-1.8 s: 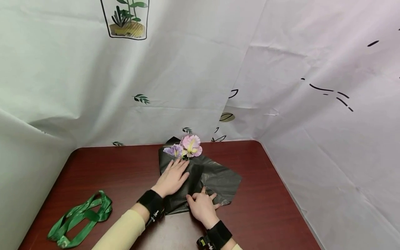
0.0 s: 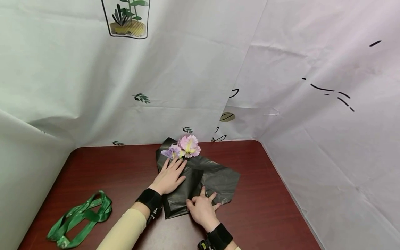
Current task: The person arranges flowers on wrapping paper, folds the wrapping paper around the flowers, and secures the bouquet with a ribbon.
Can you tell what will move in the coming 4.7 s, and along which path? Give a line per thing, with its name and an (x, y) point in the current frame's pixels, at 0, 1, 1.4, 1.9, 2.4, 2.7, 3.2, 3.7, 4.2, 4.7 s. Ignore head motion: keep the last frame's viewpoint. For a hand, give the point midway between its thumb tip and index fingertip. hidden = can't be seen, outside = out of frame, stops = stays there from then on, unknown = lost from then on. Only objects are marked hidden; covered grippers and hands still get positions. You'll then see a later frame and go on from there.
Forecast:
left hand: (186, 171) (182, 174) (182, 169) (182, 169) (179, 175) (180, 185) (172, 181) (163, 168) (175, 190) (183, 205)

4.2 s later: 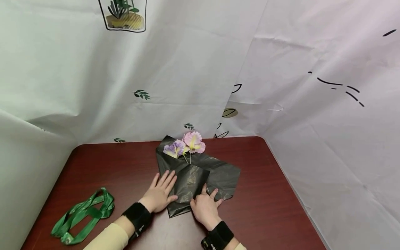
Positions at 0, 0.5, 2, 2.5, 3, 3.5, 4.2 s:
left hand: (177, 188) (185, 203) stops
right hand: (193, 206) (195, 206) (204, 187) (234, 179) (222, 184) (208, 189) (207, 187)

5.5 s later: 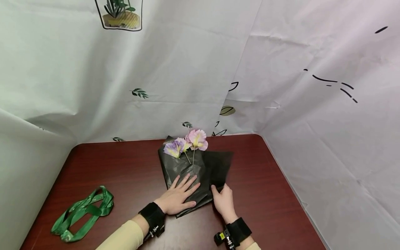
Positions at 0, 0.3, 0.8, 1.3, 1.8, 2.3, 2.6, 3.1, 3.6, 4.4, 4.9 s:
black wrapping paper: (192, 175) (191, 175) (185, 175) (191, 175) (190, 176) (191, 177) (191, 176) (183, 177) (182, 177) (178, 178) (177, 179)
left hand: (199, 195) (201, 196) (200, 195) (204, 199) (204, 199) (203, 197) (203, 198) (201, 200) (190, 203) (186, 207) (186, 208)
right hand: (214, 185) (215, 186) (206, 187) (215, 189) (214, 191) (211, 194) (210, 194) (204, 189) (204, 190) (184, 192) (182, 194)

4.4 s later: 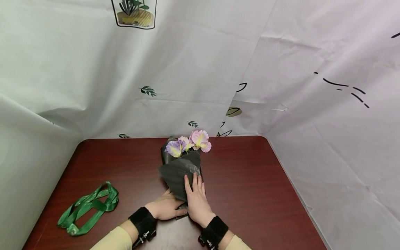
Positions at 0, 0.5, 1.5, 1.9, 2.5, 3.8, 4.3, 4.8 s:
left hand: (190, 206) (190, 207) (167, 191) (184, 192) (185, 199) stops
right hand: (188, 192) (186, 193) (188, 192) (186, 190) (193, 171) (193, 170) (196, 175) (199, 195)

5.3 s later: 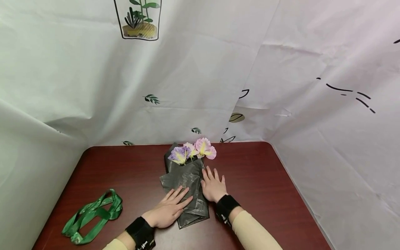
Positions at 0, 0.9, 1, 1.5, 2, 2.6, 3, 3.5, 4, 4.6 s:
black wrapping paper: (187, 187) (186, 187) (186, 187) (188, 189) (189, 189) (193, 184) (215, 179) (261, 171) (267, 183) (268, 184)
bunch of pink and purple flowers: (193, 151) (193, 151) (193, 151) (195, 151) (195, 149) (205, 142) (231, 139) (276, 134) (265, 149) (265, 148)
left hand: (190, 206) (190, 206) (190, 206) (189, 208) (186, 202) (172, 184) (170, 183) (174, 185) stops
right hand: (202, 177) (202, 165) (202, 169) (198, 195) (197, 198) (200, 194) (223, 191) (269, 183) (284, 190) (287, 184)

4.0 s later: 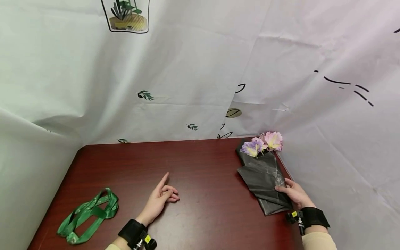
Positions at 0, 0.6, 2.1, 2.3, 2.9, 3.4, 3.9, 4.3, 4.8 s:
right hand: (281, 184) (284, 178) (271, 184) (271, 185) (272, 185) (286, 173) (289, 170) (292, 168) (295, 164)

